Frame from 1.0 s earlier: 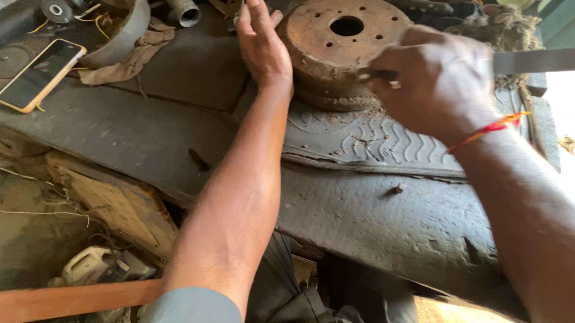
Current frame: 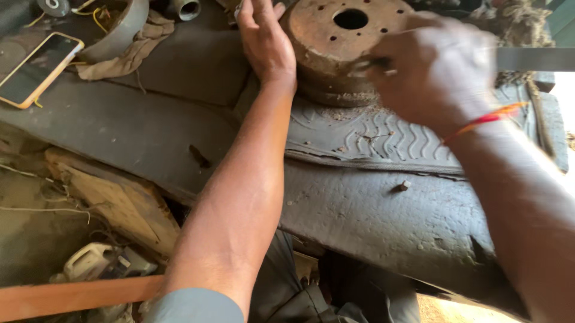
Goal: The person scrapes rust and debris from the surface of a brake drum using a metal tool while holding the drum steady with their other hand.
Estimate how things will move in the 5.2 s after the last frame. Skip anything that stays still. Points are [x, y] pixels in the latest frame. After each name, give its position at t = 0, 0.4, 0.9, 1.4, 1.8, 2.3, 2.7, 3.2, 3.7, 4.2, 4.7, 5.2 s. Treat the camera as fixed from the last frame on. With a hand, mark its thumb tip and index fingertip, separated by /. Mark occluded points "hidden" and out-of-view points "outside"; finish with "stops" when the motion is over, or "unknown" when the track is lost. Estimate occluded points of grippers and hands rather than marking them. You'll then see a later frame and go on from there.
flat metal file: [501, 59] [496, 53] [537, 59] [497, 70] [479, 67] [518, 66] [518, 73] [505, 67] [548, 62] [538, 57] [468, 39] [548, 103]
right hand: [373, 68]/[378, 61] [381, 58]/[383, 54] [395, 64]/[402, 55] [382, 68]/[384, 71] [368, 67]/[372, 70] [382, 71]/[392, 68] [387, 73]/[395, 67] [385, 76]/[387, 72] [409, 64]/[415, 57] [404, 71]/[410, 64] [440, 50]/[449, 29] [425, 52]/[414, 36]

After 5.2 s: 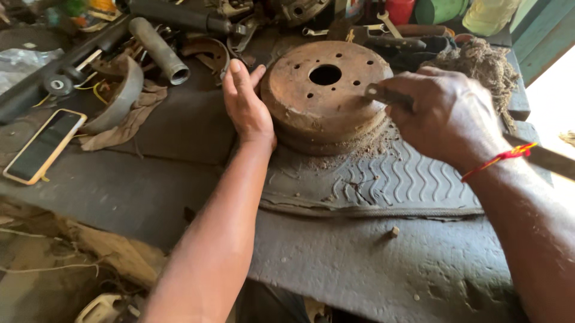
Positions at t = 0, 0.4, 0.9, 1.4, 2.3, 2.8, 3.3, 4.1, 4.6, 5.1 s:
flat metal file: [510, 142] [394, 111] [390, 78] [357, 94] [349, 113] [380, 95] [354, 110] [362, 89] [357, 91] [343, 112]
rusty brake drum: [325, 93] [326, 98] [327, 98] [310, 82] [320, 85] [320, 87] [323, 87] [320, 86] [318, 85] [322, 85]
left hand: [232, 64]/[235, 59] [232, 65]/[235, 59] [249, 78]/[238, 79] [225, 41]/[225, 44] [232, 48]/[239, 44] stops
right hand: [389, 101]/[377, 87] [384, 114]/[374, 97] [390, 99]/[392, 79] [366, 120]/[369, 89] [366, 131]/[362, 110] [381, 113]/[381, 99] [376, 115]/[370, 105] [369, 103]/[363, 94] [373, 102]/[368, 95] [365, 112]/[359, 103]

